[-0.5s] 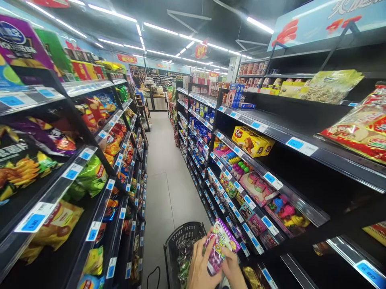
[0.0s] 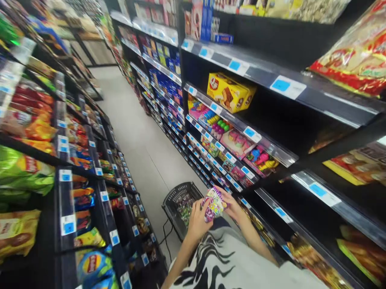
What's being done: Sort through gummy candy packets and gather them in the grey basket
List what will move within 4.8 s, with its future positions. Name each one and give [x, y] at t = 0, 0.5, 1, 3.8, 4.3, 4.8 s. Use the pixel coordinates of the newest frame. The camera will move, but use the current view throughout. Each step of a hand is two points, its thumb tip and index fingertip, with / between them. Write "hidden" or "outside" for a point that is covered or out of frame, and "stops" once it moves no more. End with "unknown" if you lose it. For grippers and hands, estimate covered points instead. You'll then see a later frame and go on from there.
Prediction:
purple gummy candy packet: [213, 204] [229, 210] [235, 202] hidden hidden hidden
left hand: [208, 220]/[211, 201] [228, 215]/[225, 202] [228, 178]/[229, 179] unknown
right hand: [221, 199]/[216, 193] [230, 215]/[230, 212] [235, 203]/[234, 202] [228, 189]/[230, 186] [228, 190]/[229, 190] [228, 192]/[228, 190]

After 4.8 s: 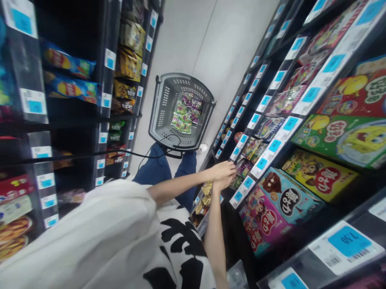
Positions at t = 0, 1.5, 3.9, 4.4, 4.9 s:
green gummy candy packet: [181, 126] [181, 121] hidden hidden outside
right hand: [226, 173]/[229, 170] [177, 128]/[177, 127] unknown

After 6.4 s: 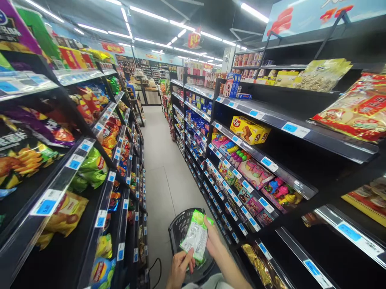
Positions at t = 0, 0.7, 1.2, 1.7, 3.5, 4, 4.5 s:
green gummy candy packet: [197, 237] [195, 234] [197, 246] [195, 233] [192, 246] [205, 260] [230, 232]
left hand: [193, 247]/[194, 270] [189, 249]/[189, 272] [191, 248]/[192, 254] [186, 246]/[188, 261] [182, 256]/[180, 268] [195, 270]/[193, 283] [190, 288]/outside
right hand: [202, 219]/[202, 222] [210, 213]/[196, 218] [205, 220]/[204, 225] [197, 226]/[197, 224] [198, 239]/[198, 238] [206, 269]/[205, 263] [235, 238]/[232, 234]

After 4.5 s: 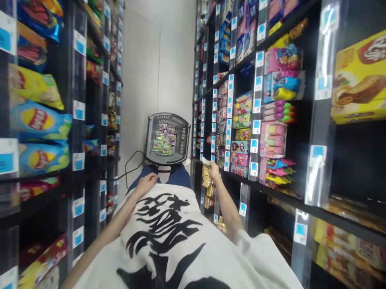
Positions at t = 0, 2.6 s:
right hand: [208, 168]/[207, 164] [214, 161]/[218, 160]

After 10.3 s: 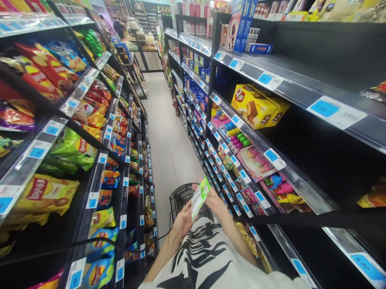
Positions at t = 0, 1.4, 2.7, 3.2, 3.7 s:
green gummy candy packet: [200, 197] [209, 232] hidden hidden hidden
left hand: [194, 207]/[196, 199] [193, 233]/[193, 240] [182, 272]/[185, 276] [182, 270]/[185, 272] [184, 267]/[187, 269]
right hand: [205, 196]/[200, 183] [207, 232]/[206, 225] unknown

